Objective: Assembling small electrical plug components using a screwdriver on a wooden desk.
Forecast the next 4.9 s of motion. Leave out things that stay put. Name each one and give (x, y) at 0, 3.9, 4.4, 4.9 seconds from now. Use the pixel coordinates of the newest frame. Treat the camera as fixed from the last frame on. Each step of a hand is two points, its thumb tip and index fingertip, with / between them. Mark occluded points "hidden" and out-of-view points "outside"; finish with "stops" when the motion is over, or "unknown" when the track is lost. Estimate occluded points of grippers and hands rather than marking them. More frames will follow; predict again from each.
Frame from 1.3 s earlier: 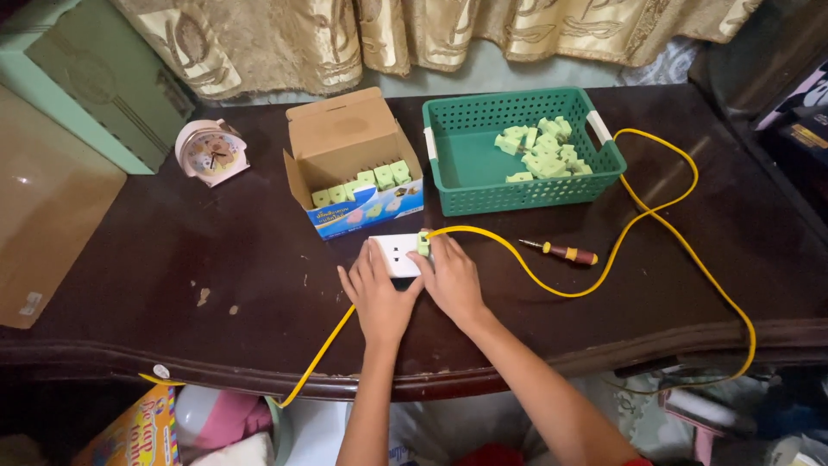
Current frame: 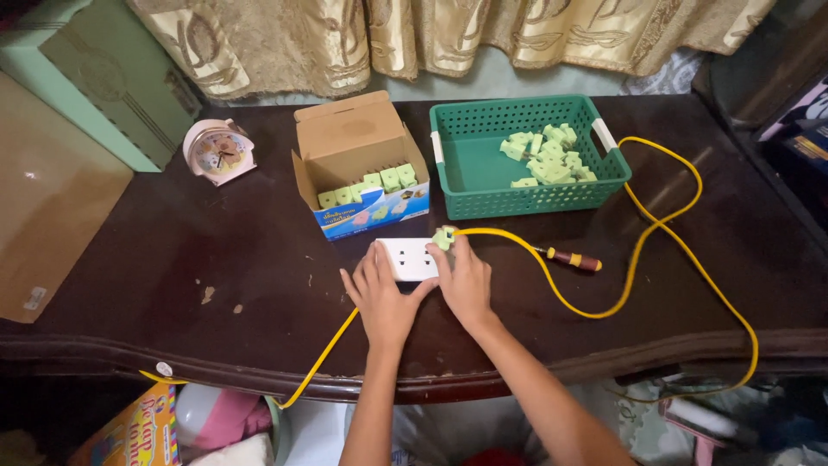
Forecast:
light green electrical plug: (444, 238) (428, 245) stops
right hand: (429, 249)/(449, 242) (416, 256)/(427, 236) stops

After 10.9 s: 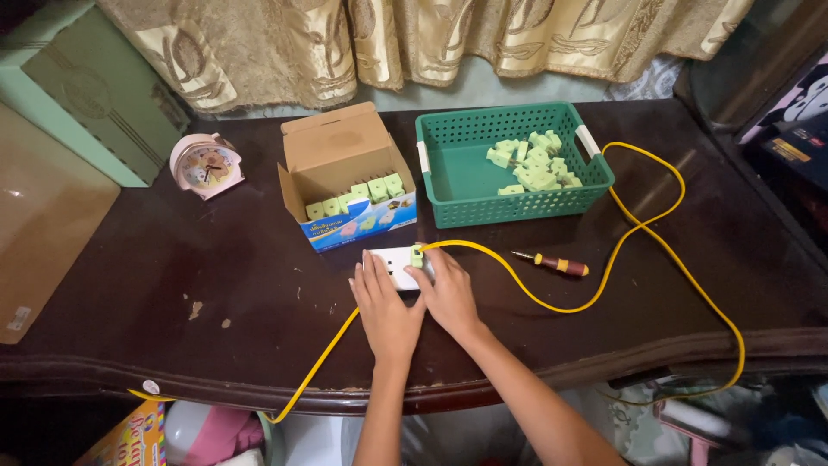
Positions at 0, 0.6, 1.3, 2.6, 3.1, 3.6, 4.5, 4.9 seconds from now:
light green electrical plug: (417, 256) (417, 255) (417, 255) (417, 256) (418, 257) (419, 254) (435, 232) (488, 282)
long yellow cable: (640, 227) (640, 227) (640, 227) (640, 227) (640, 227) (640, 227) (637, 232) (670, 258)
left hand: (426, 290)/(376, 257) (427, 290)/(376, 257) (427, 289)/(376, 257) (426, 289)/(376, 257) (428, 291)/(377, 259) (431, 290)/(379, 258) (441, 285)/(377, 254) (490, 300)/(484, 281)
right hand: (408, 269)/(420, 248) (409, 268)/(419, 249) (407, 268)/(420, 252) (407, 267)/(420, 253) (407, 269)/(422, 254) (411, 267)/(424, 252) (428, 243)/(438, 226) (484, 282)/(486, 283)

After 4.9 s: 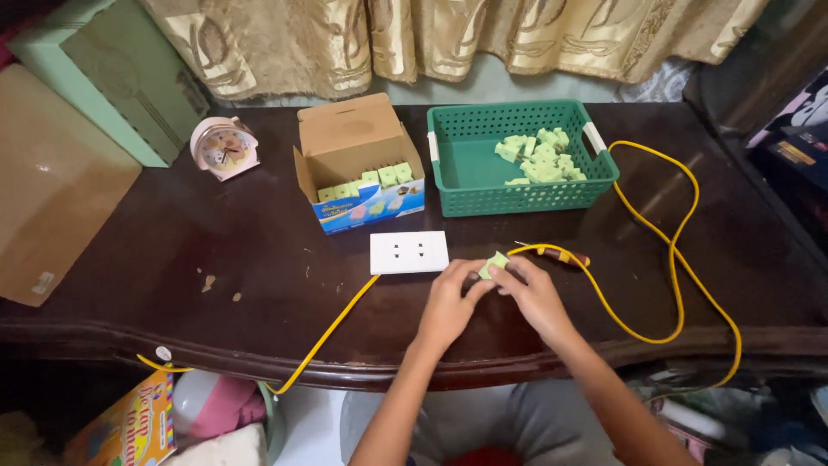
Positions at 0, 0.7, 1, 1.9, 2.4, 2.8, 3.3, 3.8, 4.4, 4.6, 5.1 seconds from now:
light green electrical plug: (493, 267) (492, 280) (488, 285) (482, 289) stops
red and yellow screwdriver: (560, 255) (554, 249) (539, 247) (501, 259) (488, 262) (486, 260) (481, 258) (479, 260) (481, 260) stops
left hand: (495, 283)/(489, 265) (489, 291)/(489, 273) (490, 297)/(484, 277) (487, 303)/(477, 283) (485, 302)/(478, 283) (482, 301)/(474, 283) stops
right hand: (489, 267)/(491, 269) (552, 252)/(560, 246) (537, 251)/(544, 236) (499, 256)/(500, 231) (488, 266)/(479, 229) (482, 254)/(489, 244) (476, 252)/(476, 242) (488, 246)/(470, 228) (494, 246)/(474, 235) (483, 255)/(490, 240) (486, 251)/(485, 235)

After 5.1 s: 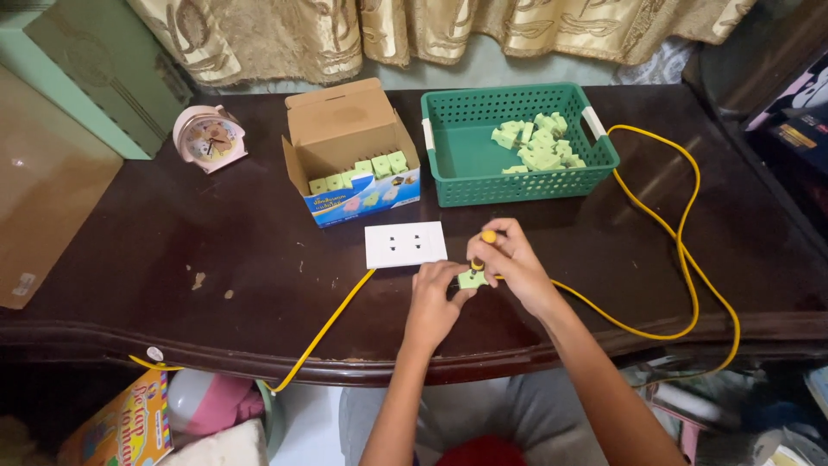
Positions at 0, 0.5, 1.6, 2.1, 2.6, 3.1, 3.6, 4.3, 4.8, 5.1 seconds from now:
light green electrical plug: (472, 278) (470, 280) (471, 277) (472, 277) (472, 300) (475, 297) (475, 297) (471, 299) stops
red and yellow screwdriver: (483, 251) (481, 251) (485, 250) (500, 236) (490, 249) (494, 242) (533, 236) (541, 244) stops
left hand: (475, 292)/(470, 272) (475, 294)/(469, 273) (473, 292)/(466, 269) (473, 294)/(463, 262) (474, 319)/(457, 269) (500, 304)/(470, 269) (502, 302)/(465, 264) (469, 317)/(463, 295) (467, 307)/(458, 290) (465, 298)/(460, 288)
right hand: (482, 243)/(481, 226) (488, 235)/(479, 222) (481, 242)/(480, 225) (504, 222)/(495, 211) (495, 232)/(485, 223) (501, 228)/(494, 219) (542, 240)/(545, 227) (548, 255)/(555, 239) (495, 298)/(494, 296) (494, 300)/(496, 297)

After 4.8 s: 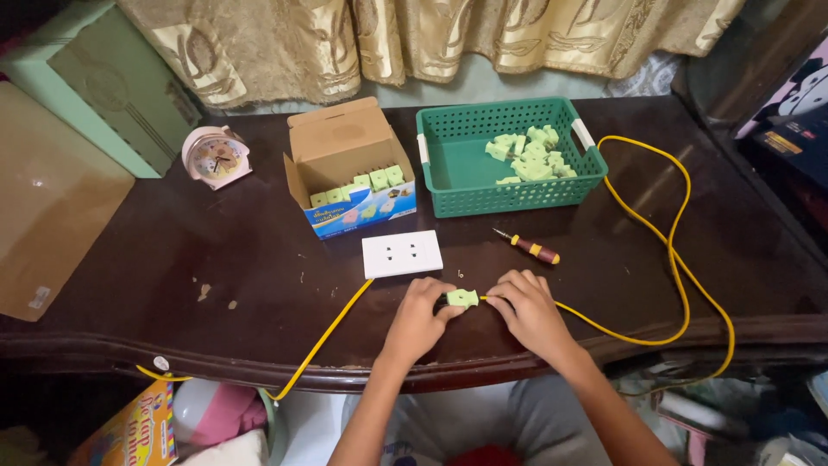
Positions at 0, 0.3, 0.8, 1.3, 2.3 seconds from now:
left hand: (462, 311)/(453, 295) (460, 302)/(455, 292) (468, 329)/(456, 277) (470, 322)/(454, 271) (447, 289)/(448, 287)

